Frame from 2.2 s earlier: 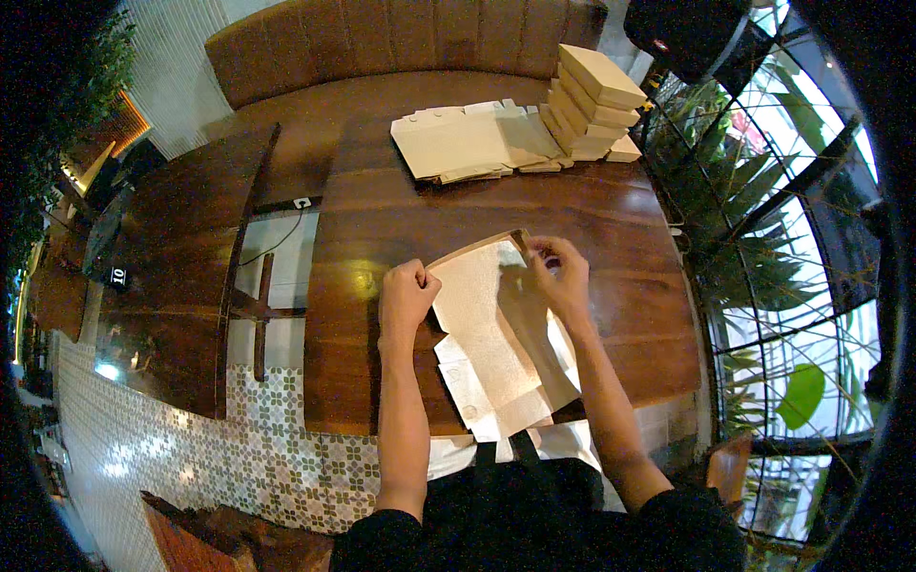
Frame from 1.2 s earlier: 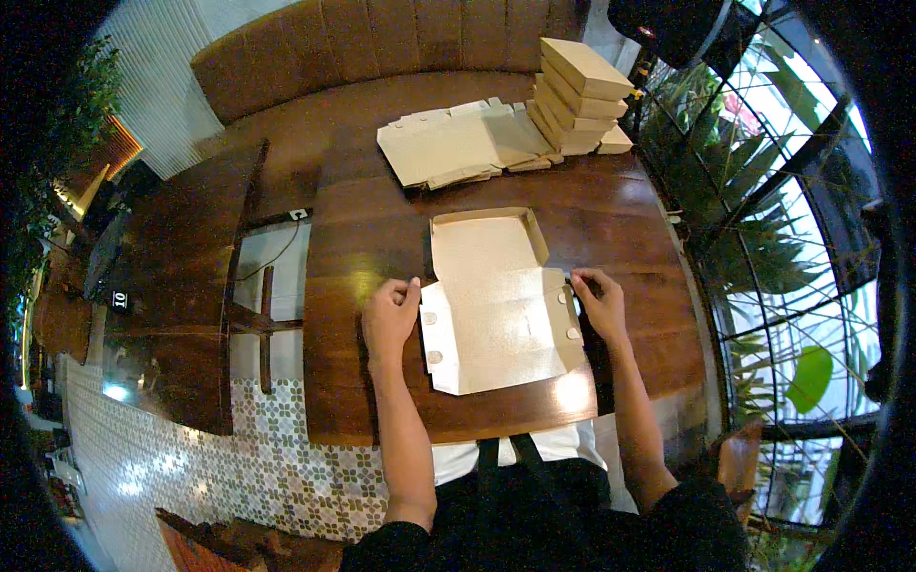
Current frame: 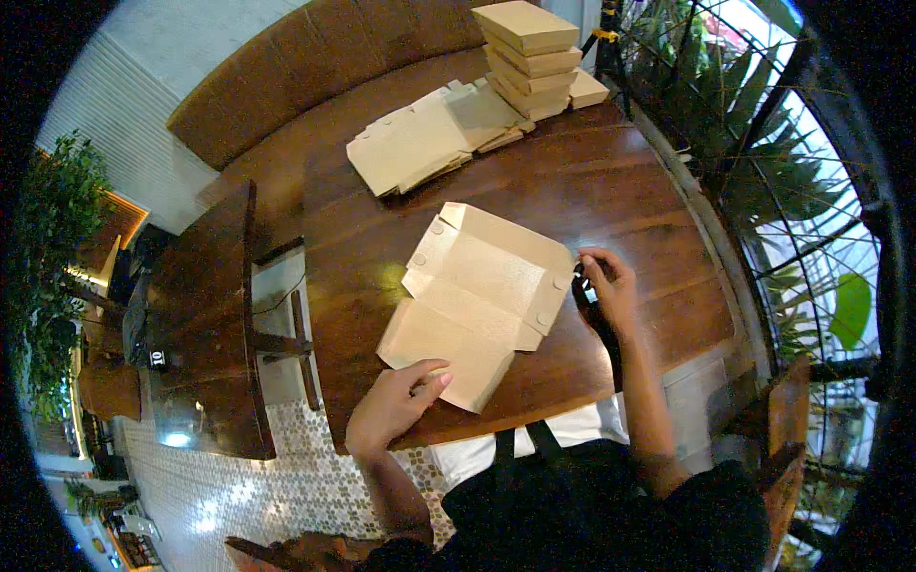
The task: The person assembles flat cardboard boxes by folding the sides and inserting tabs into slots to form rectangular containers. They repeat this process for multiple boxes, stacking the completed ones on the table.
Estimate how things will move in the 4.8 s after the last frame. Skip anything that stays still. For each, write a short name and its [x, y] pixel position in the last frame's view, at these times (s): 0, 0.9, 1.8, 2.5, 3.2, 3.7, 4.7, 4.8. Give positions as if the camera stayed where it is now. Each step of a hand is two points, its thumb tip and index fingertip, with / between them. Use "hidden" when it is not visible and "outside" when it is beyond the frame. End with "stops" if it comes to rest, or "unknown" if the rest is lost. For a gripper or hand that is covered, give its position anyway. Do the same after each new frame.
brown cardboard clamshell box: [471, 305] [451, 326] [439, 256] [445, 259] [449, 258] [446, 258] [459, 259] [457, 264]
left hand: [442, 382]/[441, 370] [516, 234]/[519, 274] [500, 230]/[496, 253] [505, 255]/[497, 261] [515, 262]/[504, 267] [517, 264]/[505, 259] [505, 293]/[503, 275] [510, 296]/[508, 276]
right hand: [585, 262]/[582, 255] [533, 268]/[525, 244] [518, 256]/[518, 251] [522, 253]/[521, 250] [522, 260]/[523, 255] [522, 263]/[522, 255] [529, 256]/[539, 228] [524, 264]/[539, 229]

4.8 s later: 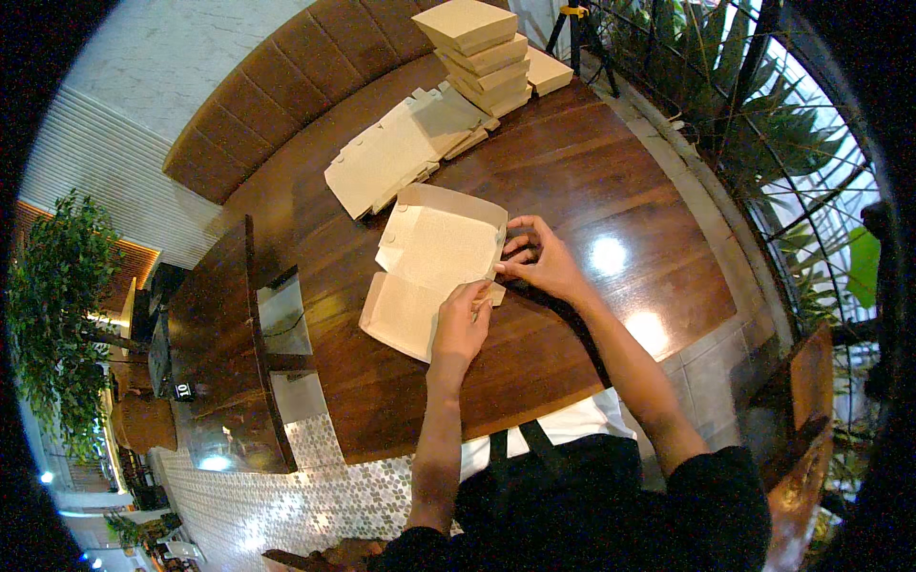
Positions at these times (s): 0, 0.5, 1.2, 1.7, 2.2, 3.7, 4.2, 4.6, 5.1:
brown cardboard clamshell box: [432, 276] [433, 283] [433, 276] [446, 261] [442, 263] [432, 263] [436, 263] [439, 262] [447, 259]
left hand: [489, 301]/[486, 281] [501, 297]/[492, 282] [474, 288]/[471, 288] [472, 315]/[463, 290] [429, 331]/[425, 326] [477, 271]/[476, 269] [479, 268]/[478, 267] [486, 267]/[483, 261] [491, 266]/[486, 259]
right hand: [499, 267]/[512, 229] [505, 261]/[507, 234] [501, 259]/[505, 239] [510, 250]/[515, 235] [513, 250]/[515, 236] [495, 267]/[500, 257] [500, 269]/[503, 262] [500, 263]/[513, 262] [504, 259]/[525, 263]

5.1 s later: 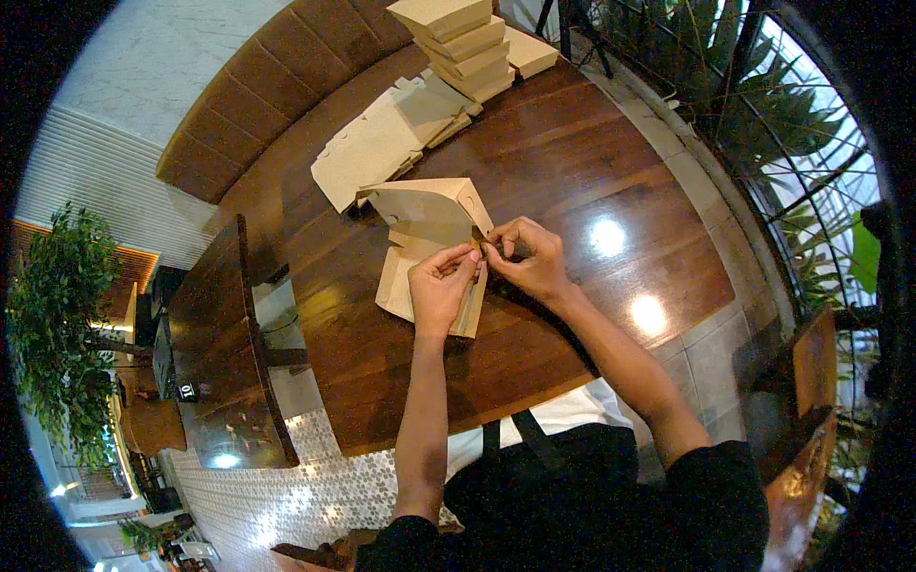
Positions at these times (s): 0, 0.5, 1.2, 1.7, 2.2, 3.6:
brown cardboard clamshell box: [431, 249] [429, 249] [424, 257] [432, 256] [466, 275] [442, 245]
left hand: [476, 254]/[471, 247] [473, 256]/[466, 247] [483, 269]/[470, 252] [477, 269]/[479, 257] [373, 310]/[385, 299] [400, 289]/[403, 287]
right hand: [489, 246]/[510, 250] [492, 249]/[499, 247] [487, 256]/[494, 246] [485, 257]/[498, 233] [511, 222]/[507, 208] [412, 281]/[416, 280]

